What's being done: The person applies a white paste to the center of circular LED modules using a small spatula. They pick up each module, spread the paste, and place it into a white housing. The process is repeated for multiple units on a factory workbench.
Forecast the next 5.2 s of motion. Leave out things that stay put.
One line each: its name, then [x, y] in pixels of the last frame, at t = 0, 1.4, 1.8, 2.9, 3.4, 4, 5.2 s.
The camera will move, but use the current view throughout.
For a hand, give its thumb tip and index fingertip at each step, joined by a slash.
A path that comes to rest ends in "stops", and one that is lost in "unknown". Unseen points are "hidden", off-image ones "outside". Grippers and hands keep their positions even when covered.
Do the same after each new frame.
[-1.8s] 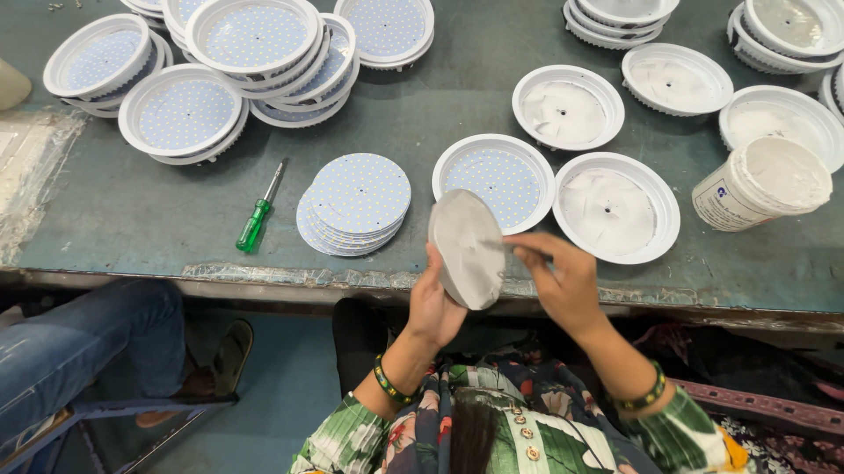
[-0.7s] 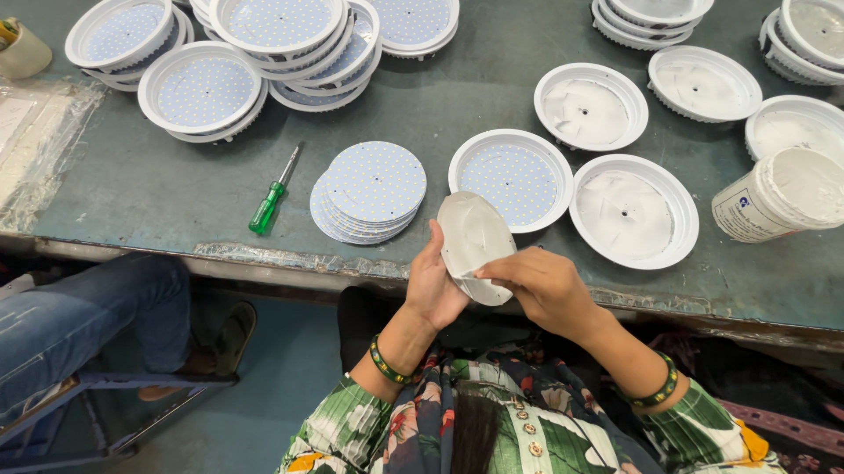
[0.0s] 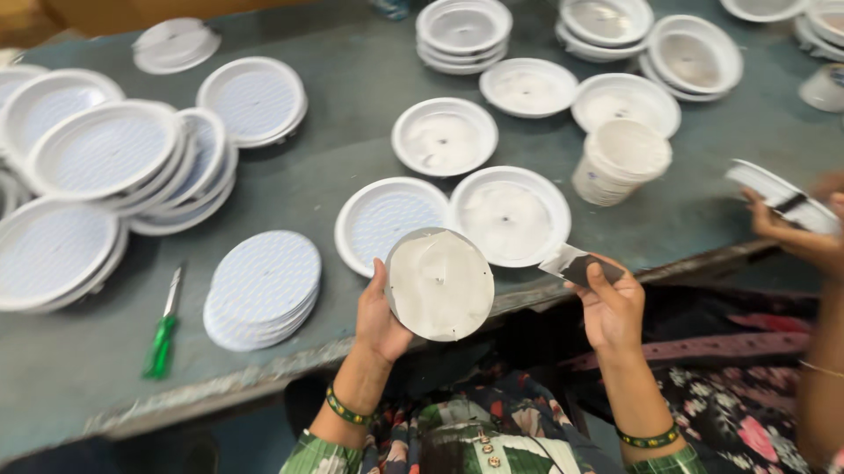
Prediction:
small flat metal spatula: [578, 266] [554, 252] [614, 193] [635, 145] [648, 112] [450, 246] [422, 274]
round LED module disc: [439, 283] [511, 218] stops
round LED module disc: [266, 275] [266, 275] [278, 273] [217, 311] [353, 297] [445, 284] [414, 309]
left hand: [376, 258]/[422, 248] [338, 312]/[294, 269] [292, 316]/[288, 268] [230, 340]/[232, 331] [305, 318]/[324, 290] [402, 278]/[438, 262] [377, 309]/[405, 282]
right hand: [596, 269]/[588, 258] [573, 252]/[572, 240] [642, 188]/[636, 180] [629, 138]/[624, 138] [655, 105]/[650, 102] [467, 252]/[452, 240] [448, 279]/[430, 269]

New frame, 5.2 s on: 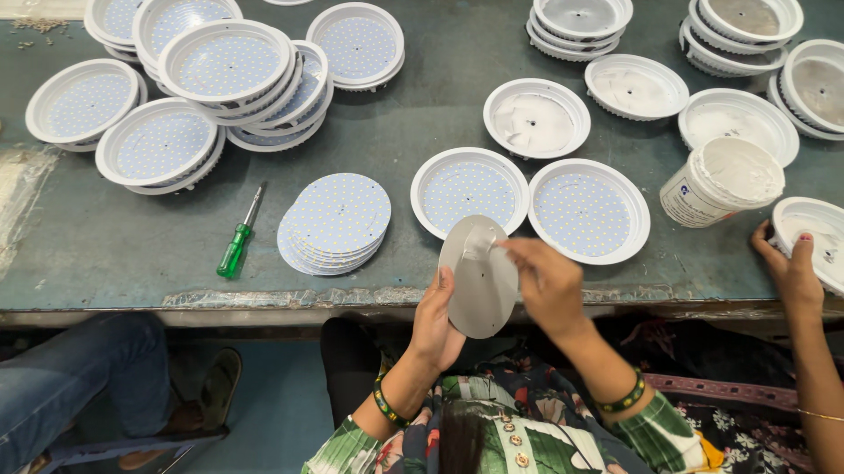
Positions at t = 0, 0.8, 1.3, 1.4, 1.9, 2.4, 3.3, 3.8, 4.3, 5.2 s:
small flat metal spatula: [493, 245] [499, 271] [490, 287] [484, 292] [487, 229] [481, 287] [430, 256] [464, 320] [456, 261] [459, 255]
round LED module disc: [479, 276] [469, 274] [461, 258] [458, 256] [465, 263] [459, 253] [449, 267] [451, 269] [457, 274] [447, 265]
left hand: [443, 269]/[471, 251] [431, 262]/[459, 245] [432, 255]/[448, 229] [431, 254]/[442, 228] [430, 256]/[449, 232] [427, 248]/[443, 222] [411, 253]/[423, 219] [409, 256]/[422, 224] [418, 262]/[432, 225] [399, 260]/[417, 221]
right hand: [517, 255]/[504, 241] [525, 284]/[507, 273] [505, 299]/[499, 285] [500, 305]/[495, 290] [514, 238]/[497, 230] [504, 294]/[491, 283] [455, 261]/[446, 250] [486, 328]/[477, 321] [487, 268]/[471, 257] [485, 260]/[474, 248]

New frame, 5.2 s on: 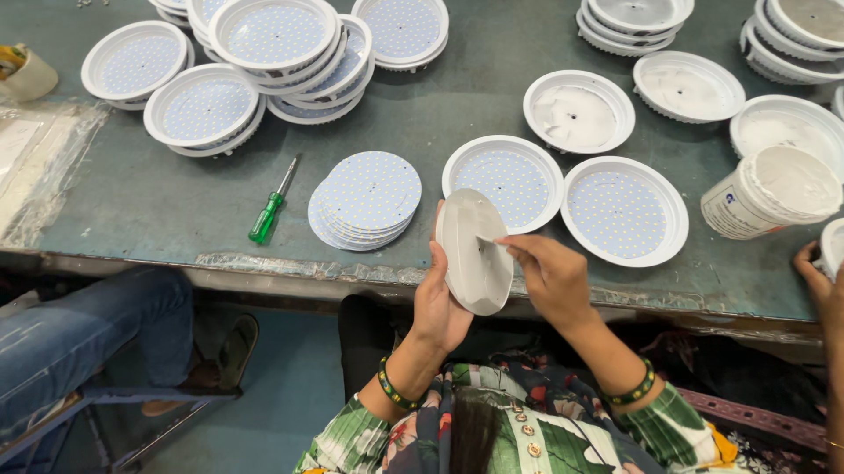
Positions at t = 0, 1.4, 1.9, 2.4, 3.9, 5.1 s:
small flat metal spatula: [488, 242] [639, 302] [684, 305] [689, 269] [685, 264] [647, 273]
round LED module disc: [621, 213] [621, 213] [621, 213] [621, 213] [619, 222] [565, 108]
round LED module disc: [475, 252] [519, 111] [571, 116] [570, 121] [570, 121] hidden
white round housing with LED module: [502, 184] [502, 184] [502, 184] [506, 188] [581, 100] [566, 120]
white round housing: [624, 211] [624, 211] [624, 211] [624, 211] [619, 221] [565, 105]
white round housing: [579, 112] [579, 112] [579, 112] [579, 112] [579, 112] [565, 132]
left hand: [429, 242]/[448, 205] [484, 74]/[508, 63] [604, 140]/[604, 128] [477, 156]/[465, 154] [565, 188]/[559, 178] [520, 119]/[502, 120]
right hand: [515, 249]/[505, 236] [653, 312]/[652, 300] [694, 309]/[698, 298] [712, 273]/[709, 268] [716, 263]/[713, 253] [669, 268]/[665, 266]

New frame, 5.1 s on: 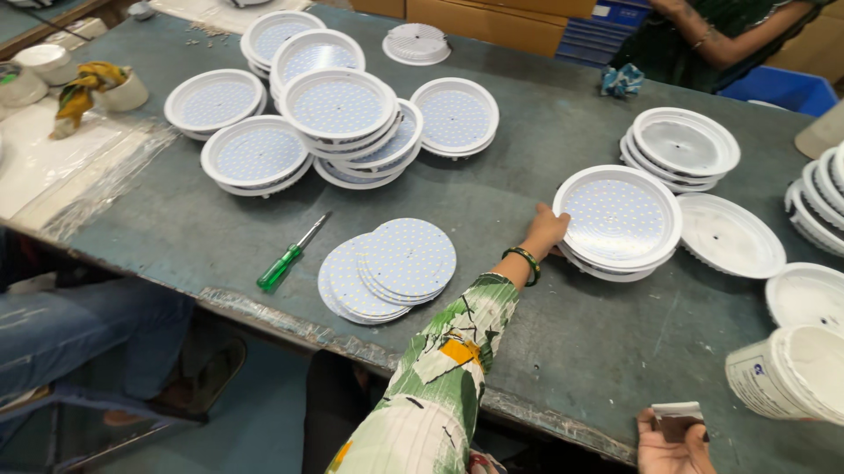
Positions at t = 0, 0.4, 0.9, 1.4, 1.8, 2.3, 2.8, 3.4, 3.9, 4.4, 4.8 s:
small flat metal spatula: [678, 419] [678, 409] [602, 369] [574, 368] [579, 368] [584, 360] [598, 354] outside [804, 330] [831, 341] outside
round LED module disc: [616, 219] [576, 211] [328, 170] [205, 116] [247, 116] [242, 111] [243, 126] stops
round LED module disc: [410, 255] [410, 255] [410, 255] [410, 255] [410, 255] [410, 255] [410, 255] [444, 249] [359, 282] [411, 288] [602, 347]
white round housing with LED module: [615, 229] [578, 223] [341, 177] [214, 124] [252, 127] [246, 119] [247, 134] stops
white round housing: [617, 216] [578, 208] [328, 168] [205, 114] [247, 114] [240, 107] [242, 123] stops
white round housing: [612, 241] [578, 238] [355, 186] [221, 134] [258, 140] [251, 130] [252, 144] stops
left hand: [568, 216]/[549, 211] [521, 215]/[507, 212] [283, 191]/[279, 184] [195, 153]/[178, 158] [229, 141]/[189, 154] [239, 129]/[196, 150] [337, 189]/[327, 170] [416, 276]/[427, 244] [345, 272]/[354, 267] [381, 278]/[392, 270] [558, 311]/[586, 322]
right hand: [704, 421]/[699, 416] [704, 411]/[696, 404] [624, 368]/[618, 361] [598, 360]/[592, 354] [606, 370]/[599, 362] [607, 365]/[601, 357] [621, 361]/[617, 353] outside [802, 351]/[790, 337] outside outside

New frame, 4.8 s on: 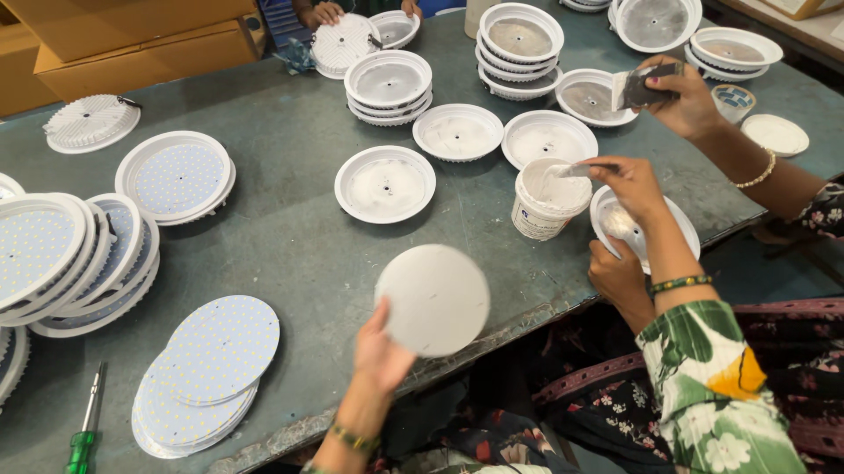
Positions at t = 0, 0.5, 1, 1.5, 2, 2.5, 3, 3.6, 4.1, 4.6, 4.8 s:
small flat metal spatula: [575, 170] [456, 246] [391, 297] [345, 358] [366, 306] [326, 344] [349, 312] [307, 387] [367, 351] [358, 352] [367, 355]
round LED module disc: [433, 300] [464, 269] [394, 324] [363, 349] [353, 357] [347, 351] [346, 355] [331, 352] [342, 368] stops
left hand: [383, 299]/[412, 287] [418, 262]/[450, 252] [346, 325]/[377, 301] [315, 352]/[331, 312] [310, 369]/[322, 322] [301, 351]/[317, 312] [300, 356]/[316, 313] [269, 343]/[320, 320] [269, 362]/[323, 332] [268, 373]/[324, 339] [271, 372]/[324, 336]
right hand: [589, 171]/[581, 164] [481, 255]/[466, 242] [418, 299]/[406, 290] [375, 361]/[353, 353] [366, 305]/[361, 293] [346, 348]/[336, 337] [345, 314]/[339, 303] [341, 380]/[313, 383] [392, 350]/[370, 350] [388, 348]/[369, 352] [395, 356]/[375, 353]

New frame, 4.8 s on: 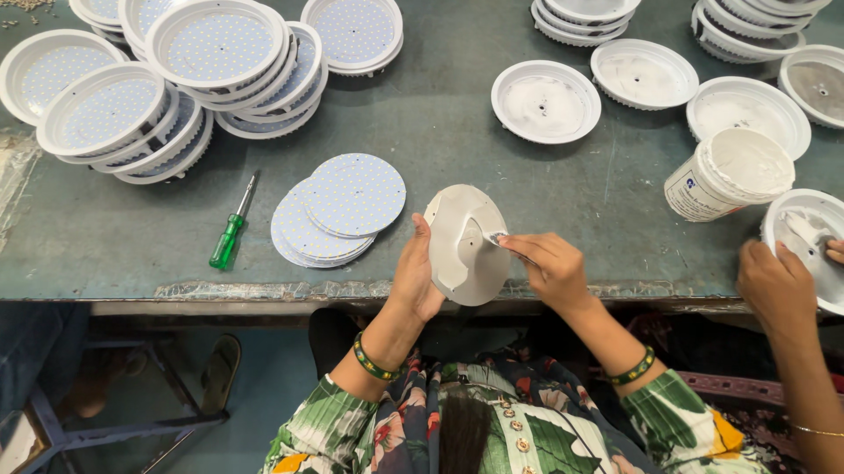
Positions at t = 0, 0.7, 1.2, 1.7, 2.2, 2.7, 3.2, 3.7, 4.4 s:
small flat metal spatula: [494, 238] [494, 253] [482, 234] [497, 256] [496, 237] [488, 212] [473, 232] [480, 269] [515, 252]
round LED module disc: [467, 245] [460, 232] [465, 240] [466, 237] [465, 242] [473, 244] [464, 235] [455, 233] [467, 211]
left hand: [415, 217]/[459, 210] [411, 217]/[445, 201] [419, 220]/[451, 201] [414, 221]/[444, 200] [414, 223]/[449, 207] [424, 223]/[457, 208] [416, 220]/[442, 199] [403, 217]/[439, 201] [411, 193]/[450, 180]
right hand: [518, 250]/[505, 239] [513, 256]/[500, 244] [511, 237]/[496, 229] [522, 262]/[507, 251] [519, 244]/[505, 234] [508, 217]/[502, 207] [496, 238]/[481, 227] [506, 267]/[487, 259] [540, 261]/[534, 251]

